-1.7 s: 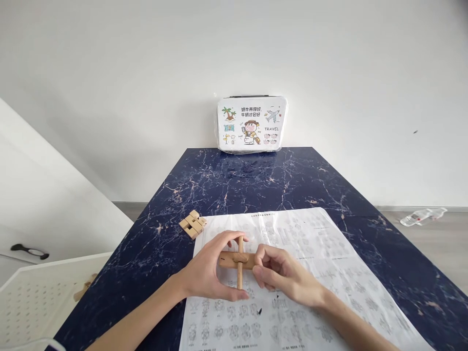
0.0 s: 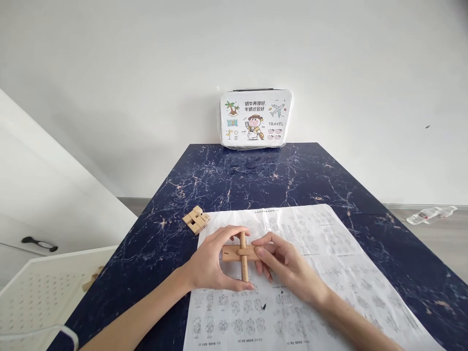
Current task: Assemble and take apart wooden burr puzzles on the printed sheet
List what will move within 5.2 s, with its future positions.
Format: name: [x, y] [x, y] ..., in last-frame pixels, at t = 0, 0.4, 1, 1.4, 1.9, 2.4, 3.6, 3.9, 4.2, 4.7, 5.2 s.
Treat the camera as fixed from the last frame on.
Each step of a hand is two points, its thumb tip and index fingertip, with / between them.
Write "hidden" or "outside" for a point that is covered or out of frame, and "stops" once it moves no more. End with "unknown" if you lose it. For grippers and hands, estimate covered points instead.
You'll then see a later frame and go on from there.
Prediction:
brown wooden slotted puzzle piece marked 1: [240, 253] [240, 254] [241, 255] [240, 257] [240, 258] [240, 259] [242, 254] [243, 251] [242, 251] [243, 249] [262, 226]
brown wooden slotted puzzle piece marked 2: [244, 252] [246, 254] [246, 259] [245, 259] [245, 261] [245, 262] [245, 252] [246, 248] stops
right hand: [257, 248]/[254, 251] [254, 251]/[251, 253] [255, 251]/[251, 260] [254, 252]/[251, 263] [253, 255]/[254, 267] [253, 255]/[255, 270] [255, 246]/[256, 256] [255, 243]/[257, 255] [255, 243]/[257, 255] [259, 242]/[258, 253] [273, 223]/[274, 235]

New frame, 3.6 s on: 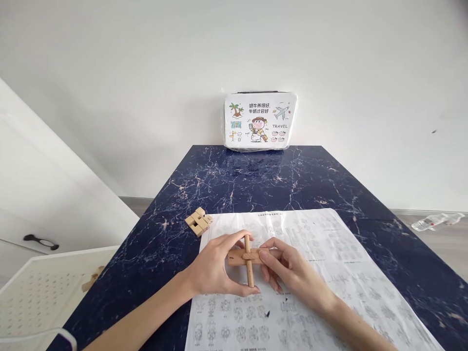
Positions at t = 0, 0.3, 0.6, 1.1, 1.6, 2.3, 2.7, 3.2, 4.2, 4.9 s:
brown wooden slotted puzzle piece marked 1: [246, 257] [247, 254] [247, 255] [248, 253] [267, 229] [263, 230] stops
brown wooden slotted puzzle piece marked 2: [250, 255] [251, 251] [250, 252] [251, 252] [251, 251] [250, 250] [254, 255] [263, 244] [289, 218] [292, 237]
brown wooden slotted puzzle piece marked 3: [249, 267] [251, 268] [250, 267] [250, 268] [249, 263] [249, 264] [253, 274] [255, 270] [263, 272] [249, 263]
left hand: [262, 301]/[256, 239] [259, 296]/[256, 237] [260, 296]/[256, 237] [258, 297]/[252, 238] [257, 298]/[249, 237] [259, 300]/[250, 234] [254, 311]/[255, 243] [258, 304]/[259, 237] [250, 284]/[257, 290] [247, 241]/[241, 257]
right hand: [260, 250]/[260, 260] [261, 246]/[262, 259] [260, 247]/[262, 259] [265, 246]/[263, 257] [278, 226]/[279, 239] [262, 262]/[255, 244] [262, 256]/[252, 254] [269, 249]/[261, 245] [296, 222]/[296, 226] [287, 216]/[281, 225]

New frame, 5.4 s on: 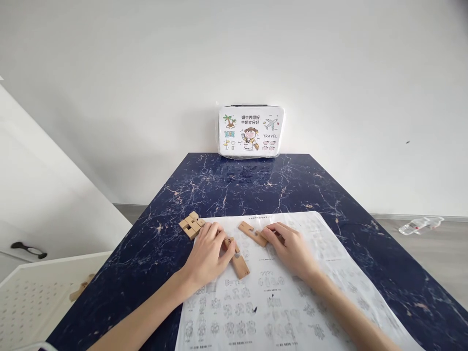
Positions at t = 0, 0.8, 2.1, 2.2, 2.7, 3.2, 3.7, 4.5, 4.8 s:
brown wooden slotted puzzle piece marked 1: [253, 234] [253, 234] [233, 246] [234, 246] [225, 256] [191, 272] [188, 270] stops
brown wooden slotted puzzle piece marked 2: [279, 237] [266, 245] [242, 248] [242, 248] [236, 254] [198, 259] stops
brown wooden slotted puzzle piece marked 3: [238, 260] [233, 249] [223, 248] [223, 250] [218, 266] [198, 274] [177, 282] stops
left hand: [234, 241]/[227, 251] [244, 257]/[239, 230] [248, 271]/[244, 227] [248, 271]/[245, 229] [245, 275]/[241, 237] [209, 267]/[195, 242] [174, 204]/[166, 200] [182, 193]/[180, 190] [192, 189]/[190, 188]
right hand: [267, 229]/[264, 237] [266, 231]/[269, 236] [258, 243]/[253, 243] [258, 243]/[253, 243] [257, 244]/[252, 246] [257, 246]/[252, 249] [257, 245]/[254, 251] [253, 234]/[253, 241] [253, 234]/[254, 246]

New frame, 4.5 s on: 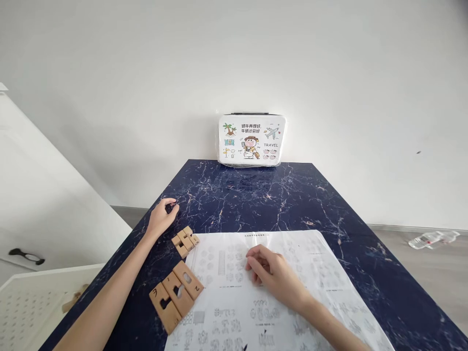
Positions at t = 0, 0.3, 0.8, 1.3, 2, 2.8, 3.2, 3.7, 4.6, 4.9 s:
pale notched wooden block: [180, 247] [180, 247] [180, 247] [180, 247] [180, 247] [180, 247] [180, 247] [184, 250] [191, 255] [217, 275]
left hand: [178, 205]/[177, 202] [188, 202]/[187, 200] [185, 199]/[182, 203] [172, 195]/[158, 206] [172, 195]/[161, 205] [159, 196]/[152, 209] [152, 195]/[147, 211] stops
right hand: [248, 259]/[248, 266] [249, 258]/[249, 271] [248, 260]/[249, 275] [249, 263]/[250, 276] [237, 271]/[233, 277] [177, 267]/[174, 251] [181, 267]/[174, 246] [176, 263]/[172, 251] [190, 285]/[189, 259] [220, 315]/[216, 283]

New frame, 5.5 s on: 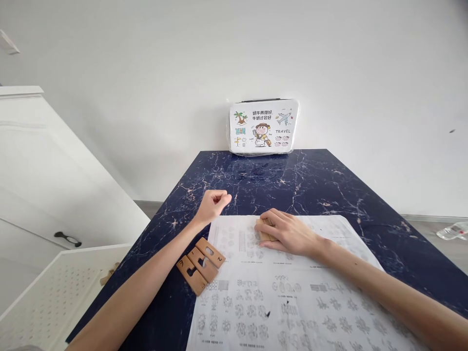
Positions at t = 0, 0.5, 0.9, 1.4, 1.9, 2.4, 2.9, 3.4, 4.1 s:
pale notched wooden block: [263, 236] [264, 248] [260, 253] [259, 254] [243, 230] [231, 221] [241, 223] [248, 226] [252, 226]
pale notched wooden block: hidden [274, 248] [270, 253] [269, 250] [264, 246] [261, 252] stops
pale notched wooden block: hidden hidden [276, 254] [278, 253] [273, 251] [269, 253] [278, 252] [284, 238] [282, 236]
left hand: [234, 199]/[216, 208] [251, 225]/[245, 233] [255, 234]/[251, 245] [260, 241]/[252, 258] [244, 217]/[248, 237] [232, 213]/[230, 229] [239, 214]/[237, 236] [248, 224]/[252, 235] [249, 225]/[250, 231]
right hand: [261, 244]/[258, 232] [260, 263]/[255, 236] [256, 269]/[257, 236] [258, 276]/[256, 234] [254, 269]/[252, 237] [261, 281]/[251, 238] [276, 271]/[271, 239] [276, 252]/[274, 223] [273, 248]/[277, 219]

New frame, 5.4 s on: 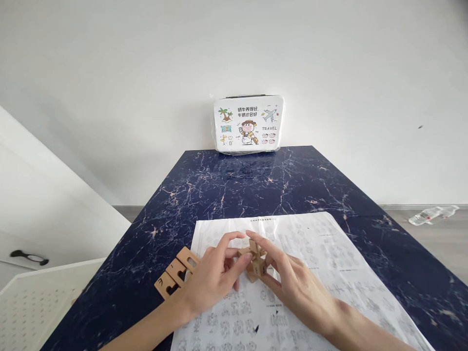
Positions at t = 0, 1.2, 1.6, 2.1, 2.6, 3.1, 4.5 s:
pale notched wooden block: [249, 253] [263, 268] [263, 267] [260, 254] [234, 235] [236, 238] [247, 258]
pale notched wooden block: [252, 273] [252, 273] [252, 273] [252, 273] [248, 259] [257, 244] [265, 242]
pale notched wooden block: [257, 257] [257, 268] [258, 268] [250, 256] [226, 232] [227, 233] [239, 246]
left hand: [250, 253]/[250, 238] [259, 266]/[266, 271] [263, 271]/[262, 277] [250, 250]/[254, 262] [228, 226]/[233, 246] [230, 229]/[233, 249] [241, 244]/[246, 240]
right hand: [262, 270]/[251, 233] [256, 287]/[253, 252] [259, 281]/[251, 252] [253, 281]/[258, 232] [256, 271]/[254, 263] [263, 248]/[265, 254] [274, 241]/[272, 232]

